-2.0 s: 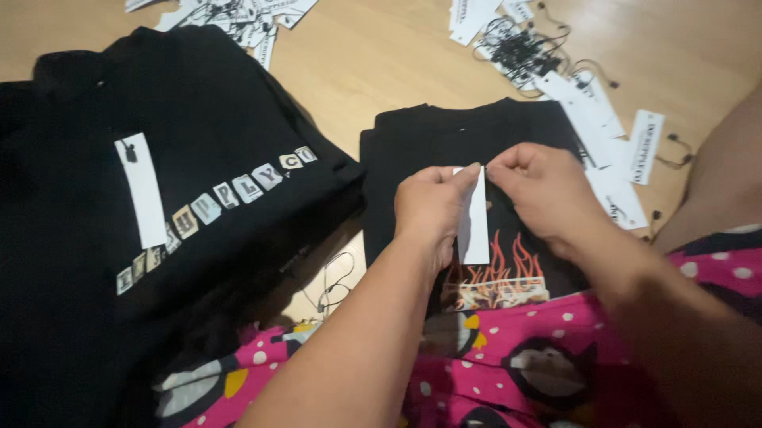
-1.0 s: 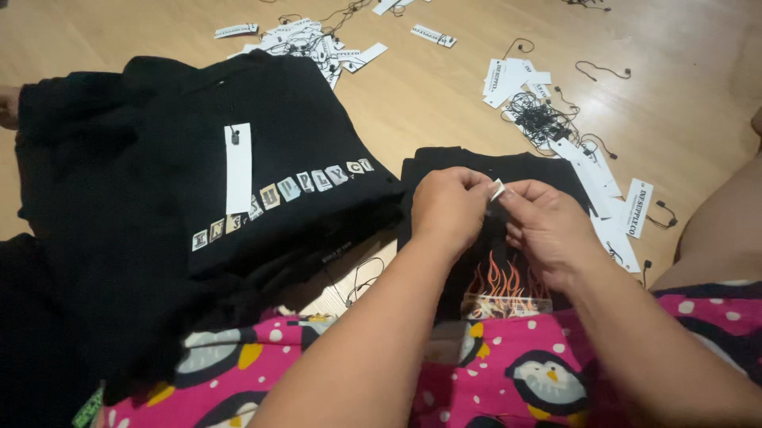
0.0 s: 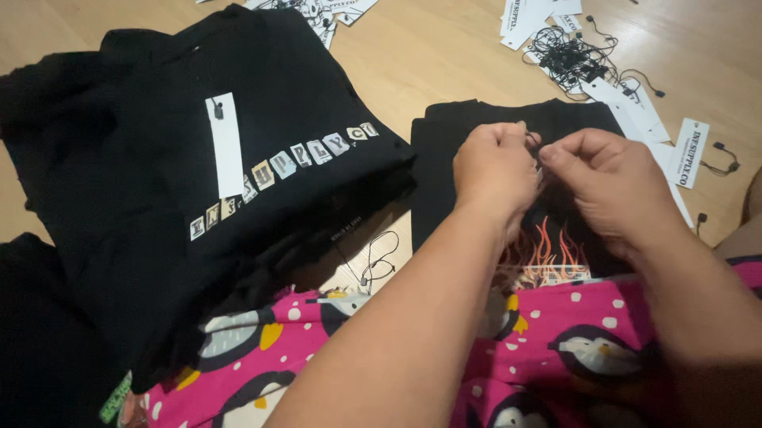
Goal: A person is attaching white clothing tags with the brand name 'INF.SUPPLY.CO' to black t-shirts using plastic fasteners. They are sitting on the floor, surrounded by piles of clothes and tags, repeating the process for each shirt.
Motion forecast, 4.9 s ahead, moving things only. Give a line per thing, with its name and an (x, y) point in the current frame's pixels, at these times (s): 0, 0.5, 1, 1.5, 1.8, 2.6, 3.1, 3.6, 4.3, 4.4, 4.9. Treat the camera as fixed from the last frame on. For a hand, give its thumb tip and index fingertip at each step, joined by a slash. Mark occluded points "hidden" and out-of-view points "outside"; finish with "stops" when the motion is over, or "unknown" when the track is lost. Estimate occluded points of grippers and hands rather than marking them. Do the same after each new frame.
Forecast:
white INF.SUPPLY.CO hang tag: (523, 192) (524, 215) (547, 220) (550, 244) (543, 239) (551, 232) (550, 233) (560, 236) (568, 240) stops
black string tag fastener: (533, 140) (541, 158) (548, 176) (555, 204) (567, 188) hidden hidden hidden hidden hidden hidden
left hand: (519, 126)/(538, 142) (470, 114)/(454, 107) (546, 145)/(531, 124) (552, 125)/(537, 102) (549, 120)/(545, 104) (512, 138)/(509, 140) (514, 124)/(501, 133) (519, 129)/(508, 139) (521, 128)/(511, 140) (521, 137)/(512, 141) (517, 125)/(496, 154)
right hand: (544, 152)/(547, 162) (529, 163)/(521, 157) (546, 157)/(545, 139) (550, 147)/(545, 129) (549, 132)/(544, 129) (554, 136)/(548, 141) (535, 127)/(535, 136) (541, 126)/(539, 135) (551, 131)/(548, 141) (552, 128)/(548, 139) (547, 132)/(540, 143)

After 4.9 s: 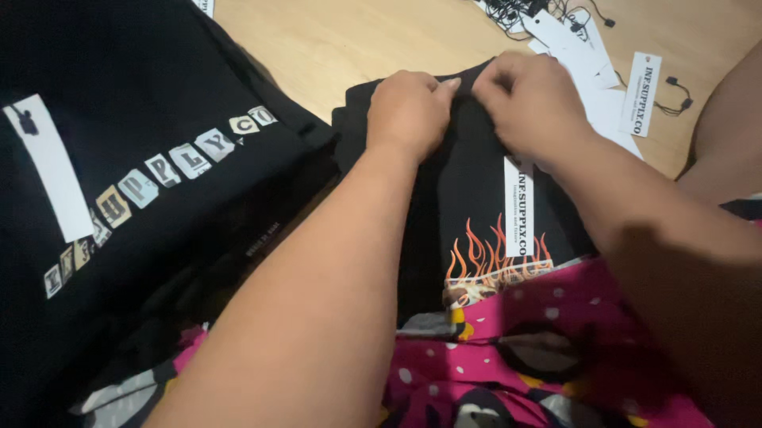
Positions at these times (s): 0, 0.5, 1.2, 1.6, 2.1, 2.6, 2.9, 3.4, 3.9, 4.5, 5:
white INF.SUPPLY.CO hang tag: (519, 207) (525, 210) (518, 208) (524, 213) (520, 205) (520, 208) (519, 206) (529, 209) stops
left hand: (455, 80)/(435, 117) (459, 103)/(451, 103) (452, 102)/(447, 107) (449, 100)/(446, 105) (451, 101)/(450, 107) (447, 99)/(448, 108) (448, 101)/(447, 106) (444, 98)/(448, 107) (445, 97)/(447, 107) (447, 101)/(448, 103) (447, 104)/(447, 107)
right hand: (489, 87)/(482, 101) (482, 84)/(479, 96) (472, 92)/(465, 97) (469, 94)/(464, 97) (468, 104)/(469, 101) (453, 104)/(456, 102) (467, 95)/(464, 93) (451, 103)/(452, 99) (461, 99)/(457, 98) stops

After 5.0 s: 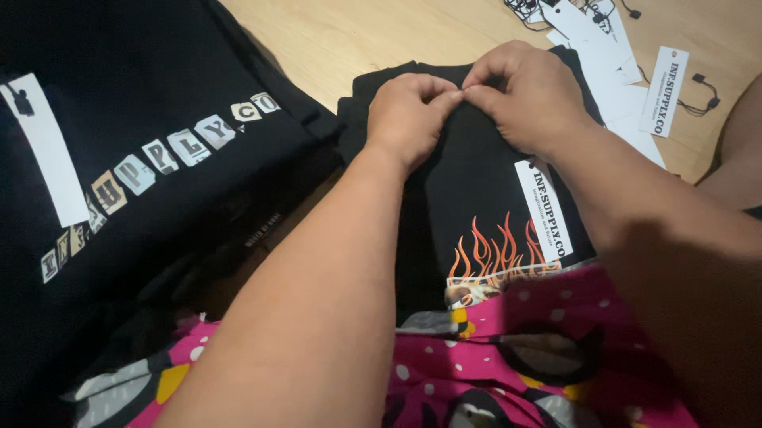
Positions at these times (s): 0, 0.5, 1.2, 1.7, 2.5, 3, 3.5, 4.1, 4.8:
white INF.SUPPLY.CO hang tag: (544, 210) (544, 206) (543, 211) (542, 211) (543, 212) (544, 211) (535, 220) (519, 191) (551, 192)
black string tag fastener: hidden (534, 159) (532, 164) (530, 164) (531, 166) hidden hidden (496, 137) hidden
black t-shirt with flame print: (474, 182) (474, 180) (475, 181) (476, 181) (478, 181) (475, 181) (474, 180) (480, 188) (486, 191)
left hand: (459, 96)/(458, 99) (453, 92)/(455, 94) (456, 80)/(455, 94) (450, 73)/(444, 100) (449, 79)/(450, 100) (448, 74)/(447, 98) (452, 63)/(463, 82) (478, 66)/(483, 92) (497, 83)/(493, 72)
right hand: (472, 90)/(467, 92) (473, 87)/(472, 89) (467, 91)/(468, 84) (463, 86)/(459, 88) (472, 93)/(467, 72) (462, 89)/(463, 89) (504, 106)/(496, 110) (504, 149)/(495, 133) (489, 119)/(482, 102)

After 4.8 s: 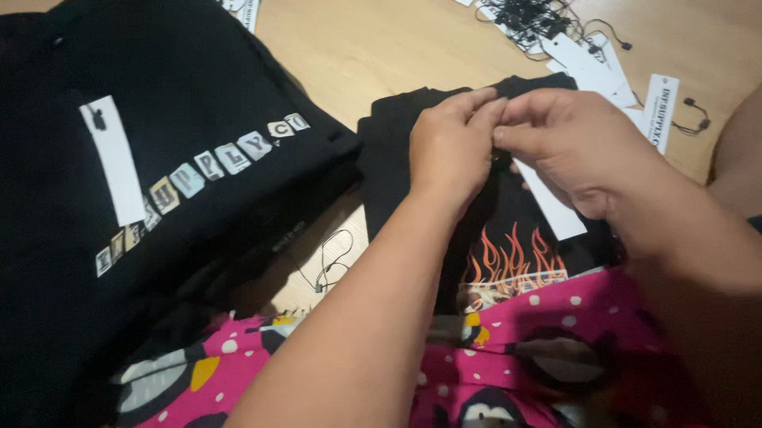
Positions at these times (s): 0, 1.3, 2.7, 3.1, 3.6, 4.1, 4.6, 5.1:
white INF.SUPPLY.CO hang tag: (551, 201) (550, 192) (506, 149) (545, 182) (534, 180) (515, 182) (526, 178) (520, 180)
black string tag fastener: hidden (508, 137) (497, 142) (503, 145) (504, 136) (489, 132) (509, 125) (502, 130)
left hand: (500, 104)/(496, 96) (501, 115)/(506, 117) (483, 129)/(490, 135) (493, 135)/(494, 135) (491, 138)/(494, 129) (485, 133)/(482, 119) (496, 132)/(500, 105) (491, 131)/(473, 97)
right hand: (492, 136)/(487, 121) (512, 152)/(516, 135) (503, 155)/(502, 136) (512, 157)/(513, 145) (524, 127)/(519, 140) (504, 140)/(495, 135) (520, 117)/(508, 115) (513, 128)/(502, 129)

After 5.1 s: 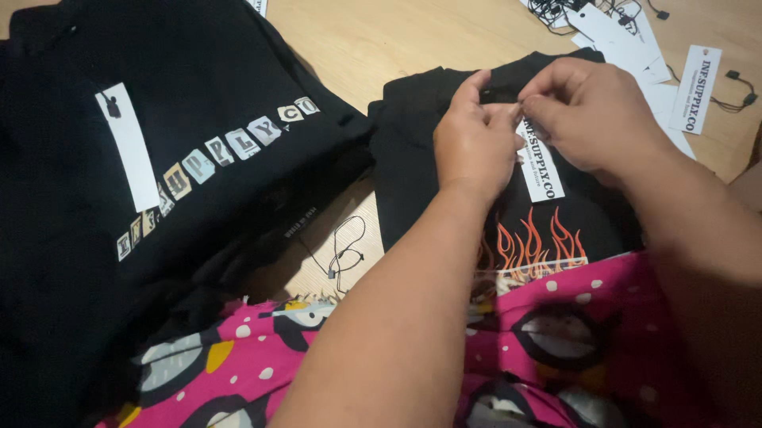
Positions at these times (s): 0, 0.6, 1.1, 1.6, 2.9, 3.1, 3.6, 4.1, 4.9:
white INF.SUPPLY.CO hang tag: (538, 160) (540, 155) (536, 156) (538, 156) (537, 153) (537, 153) (538, 148) (535, 143) (529, 138)
left hand: (509, 108)/(490, 73) (512, 100)/(491, 68) (511, 101)/(499, 73) (511, 100)/(493, 75) (517, 97)/(490, 69) (516, 98)/(498, 71) (513, 92)/(492, 76) (509, 95)/(491, 77) (452, 164)/(421, 137)
right hand: (532, 105)/(520, 106) (534, 99)/(520, 96) (532, 97)/(521, 91) (522, 100)/(512, 95) (522, 93)/(522, 78) (520, 97)/(526, 83) (521, 93)/(528, 79) (527, 90)/(537, 76) (571, 116)/(599, 84)

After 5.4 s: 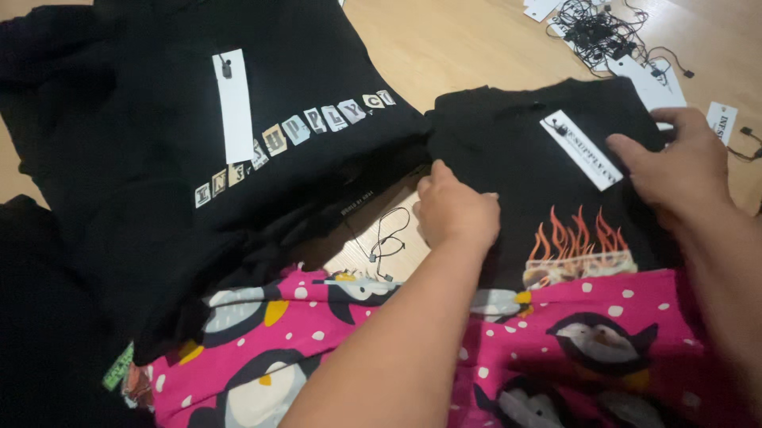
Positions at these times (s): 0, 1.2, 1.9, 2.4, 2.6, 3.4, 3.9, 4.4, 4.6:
white INF.SUPPLY.CO hang tag: (581, 150) (604, 110) (603, 108) outside outside outside outside outside outside
black string tag fastener: (558, 127) (609, 82) (606, 81) outside outside outside outside outside hidden
black t-shirt with flame print: (554, 184) (580, 155) (566, 145) (466, 26) (328, 23) outside outside outside outside
left hand: (489, 194)/(435, 165) (484, 121)/(460, 137) (501, 96)/(480, 122) outside outside outside outside outside (22, 265)/outside
right hand: (613, 139)/(652, 120) (621, 141)/(673, 151) (643, 120)/(669, 128) outside outside (47, 275)/(63, 217) (28, 304)/(35, 245) (64, 343)/(22, 308) (1, 292)/outside

